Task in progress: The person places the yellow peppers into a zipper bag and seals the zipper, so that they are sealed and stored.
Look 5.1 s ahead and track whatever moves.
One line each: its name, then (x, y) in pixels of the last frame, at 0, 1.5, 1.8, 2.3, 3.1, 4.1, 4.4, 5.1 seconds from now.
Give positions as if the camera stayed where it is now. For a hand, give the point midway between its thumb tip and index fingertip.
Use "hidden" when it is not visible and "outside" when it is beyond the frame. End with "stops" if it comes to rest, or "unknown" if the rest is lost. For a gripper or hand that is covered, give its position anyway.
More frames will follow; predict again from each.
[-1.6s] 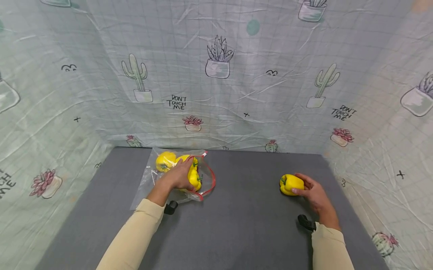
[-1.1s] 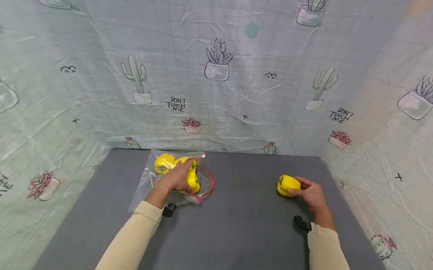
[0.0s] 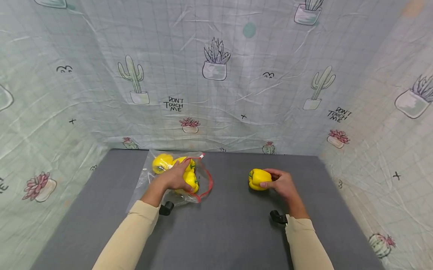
yellow bell pepper: (260, 179) (230, 178) (225, 178) (213, 180) (206, 182) (200, 181) (197, 181) (196, 182)
right hand: (261, 177) (230, 176) (224, 176) (212, 177) (204, 178) (200, 178) stops

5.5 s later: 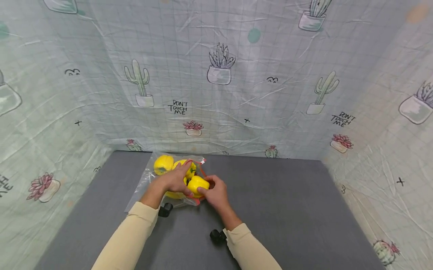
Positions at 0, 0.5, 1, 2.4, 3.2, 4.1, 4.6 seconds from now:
yellow bell pepper: (198, 186) (196, 185) (193, 185) (186, 185) stops
left hand: (190, 178) (191, 178) (190, 179) (191, 178) (193, 178) (202, 172) (200, 154)
right hand: (199, 185) (199, 185) (195, 186) (194, 186) (202, 180) (210, 160) (204, 159)

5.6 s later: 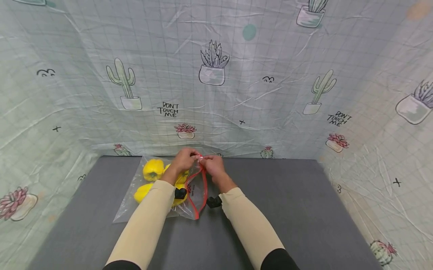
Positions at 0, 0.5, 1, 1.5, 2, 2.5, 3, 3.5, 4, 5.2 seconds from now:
right hand: (198, 160) (198, 159) (197, 159) (197, 161) (197, 162) (197, 163) (197, 165) (198, 166) (198, 169) (199, 175)

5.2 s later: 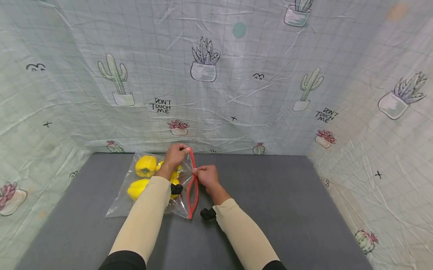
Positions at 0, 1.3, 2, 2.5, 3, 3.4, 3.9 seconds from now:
right hand: (192, 171) (191, 181) (190, 187) (190, 192) (190, 198) (191, 204) (192, 211)

